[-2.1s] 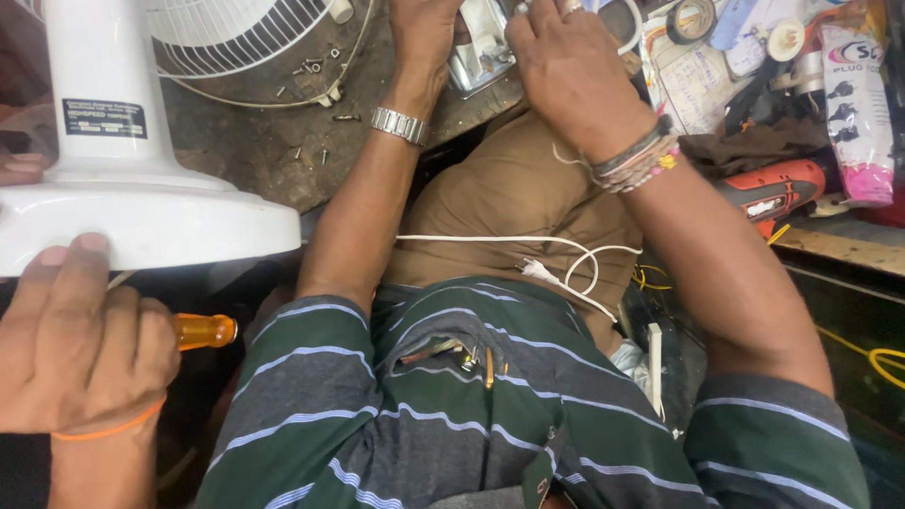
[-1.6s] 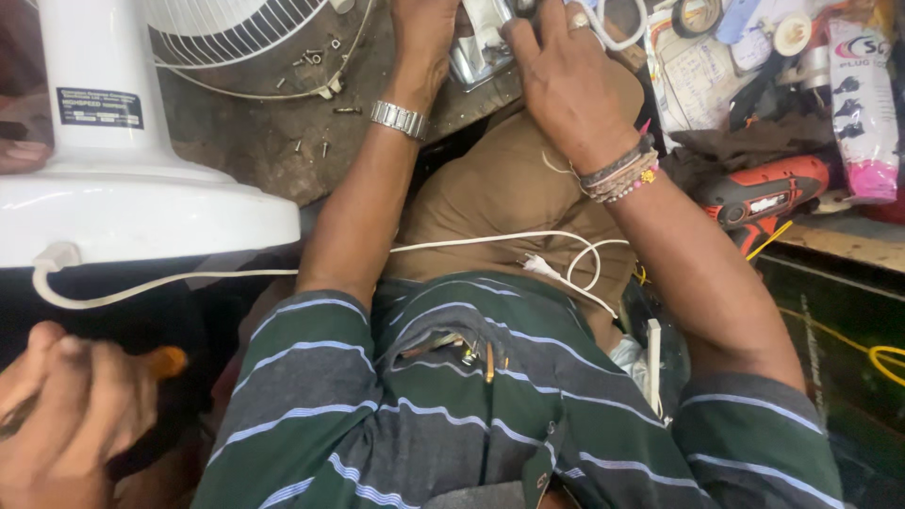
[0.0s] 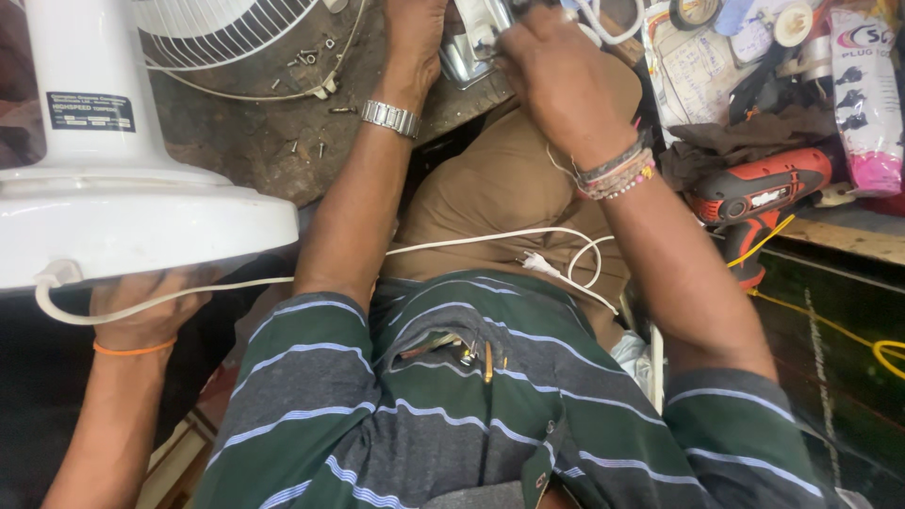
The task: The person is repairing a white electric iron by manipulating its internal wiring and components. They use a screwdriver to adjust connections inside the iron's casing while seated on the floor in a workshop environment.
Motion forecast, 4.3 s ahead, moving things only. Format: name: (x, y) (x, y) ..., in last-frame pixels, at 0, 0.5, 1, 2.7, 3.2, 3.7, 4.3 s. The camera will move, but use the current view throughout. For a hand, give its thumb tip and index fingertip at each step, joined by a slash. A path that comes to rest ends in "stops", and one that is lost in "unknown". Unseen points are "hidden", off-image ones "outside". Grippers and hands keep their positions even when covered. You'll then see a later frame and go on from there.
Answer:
white iron handle cover: (478, 17) (480, 17) (477, 15) (478, 18) (475, 23) (479, 34) (481, 42)
green-handled screwdriver: hidden hidden hidden hidden (516, 80) (575, 91) (511, 79)
right hand: (505, 63)/(512, 52) (507, 67)/(504, 63) (482, 58)/(495, 43) (505, 69)/(499, 58) (539, 100)/(527, 76) (546, 103)/(563, 84) (516, 82)/(509, 50)

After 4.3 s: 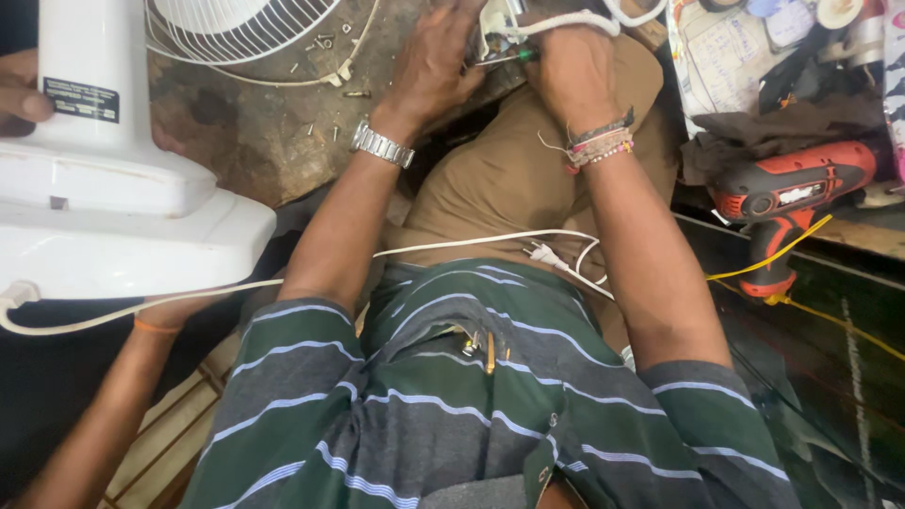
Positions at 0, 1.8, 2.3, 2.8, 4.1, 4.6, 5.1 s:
electric iron body: (492, 37) outside outside outside hidden (494, 3) (496, 7)
white iron handle cover: (493, 14) hidden hidden hidden (784, 8) stops
green-handled screwdriver: (525, 55) (559, 61) (542, 41) (555, 70) (579, 57) outside (576, 14)
right hand: (530, 58)/(523, 24) (566, 85)/(575, 57) (569, 105)/(583, 78) (564, 91)/(577, 69) (576, 63)/(586, 45) (585, 8)/outside (592, 26)/(591, 22)

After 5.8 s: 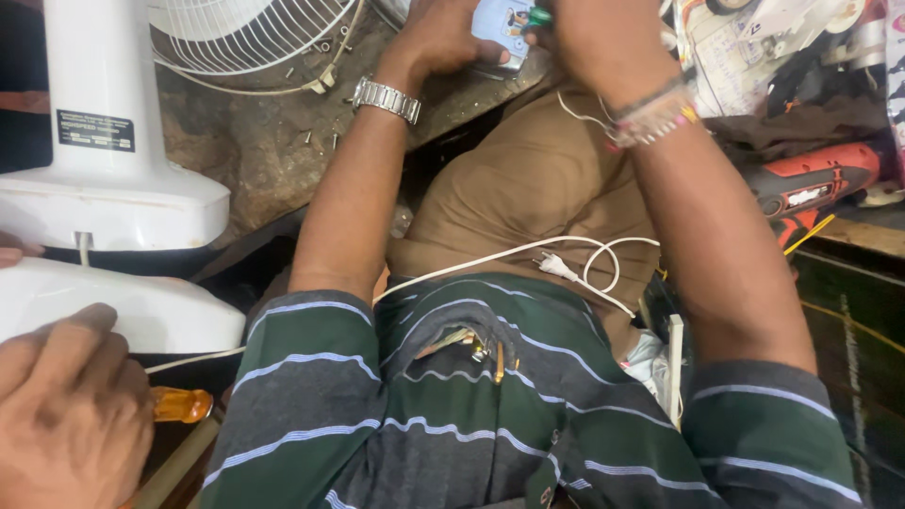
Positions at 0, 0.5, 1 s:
green-handled screwdriver: (537, 17) (549, 14) (562, 43)
left hand: (502, 58)/(490, 4) (497, 58)/(491, 5) (481, 28)/(473, 6)
right hand: (546, 28)/(564, 7) (553, 25)/(575, 11) (575, 58)/(575, 36)

